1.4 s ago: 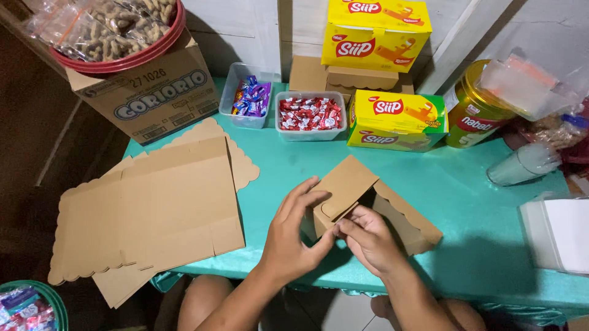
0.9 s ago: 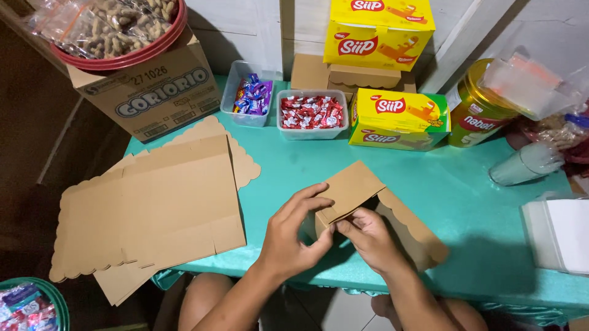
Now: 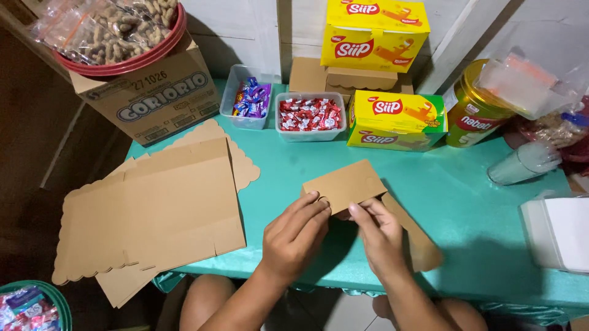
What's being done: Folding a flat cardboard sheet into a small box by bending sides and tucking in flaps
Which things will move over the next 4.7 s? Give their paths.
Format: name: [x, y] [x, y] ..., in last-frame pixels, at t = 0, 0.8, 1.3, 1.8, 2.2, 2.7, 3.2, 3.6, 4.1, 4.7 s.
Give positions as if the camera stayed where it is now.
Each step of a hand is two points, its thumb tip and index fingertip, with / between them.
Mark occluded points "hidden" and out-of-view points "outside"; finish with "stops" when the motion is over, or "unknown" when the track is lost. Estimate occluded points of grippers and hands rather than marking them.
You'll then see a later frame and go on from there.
brown cardboard box with scalloped lid: [368, 204] [355, 203] [334, 177] [336, 184] [337, 184] [336, 191] [336, 191] [333, 196] [333, 196] [335, 176]
left hand: [327, 218]/[328, 208] [300, 197]/[303, 182] [289, 203]/[285, 204] [302, 194]/[289, 195] [293, 175]/[291, 149] [285, 177]/[295, 162] [289, 176]/[301, 158] [295, 176]/[301, 165] [281, 191]/[297, 160] [306, 206]/[300, 197]
right hand: [355, 212]/[348, 203] [344, 215]/[344, 194] [372, 194]/[388, 184] [373, 187]/[388, 173] [380, 174]/[388, 154] [390, 182]/[382, 159] [385, 176]/[380, 160] [384, 181]/[374, 164] [388, 210]/[368, 179] [362, 212]/[369, 195]

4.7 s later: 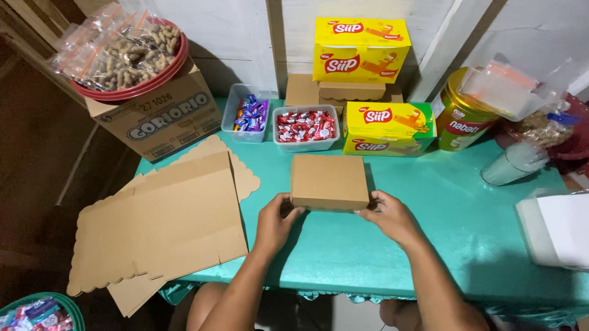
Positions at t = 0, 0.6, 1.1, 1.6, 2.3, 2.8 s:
brown cardboard box with scalloped lid: [329, 182] [327, 179] [326, 178] [321, 180] [328, 169] [336, 168]
left hand: [302, 211]/[296, 203] [284, 206]/[284, 196] [296, 192]/[294, 182] [284, 185]/[283, 177] [300, 189]/[287, 178] [299, 191]/[305, 185]
right hand: [357, 215]/[363, 199] [373, 202]/[377, 186] [356, 191]/[360, 174] [347, 194]/[363, 184] [352, 194]/[361, 188] [356, 195]/[368, 186]

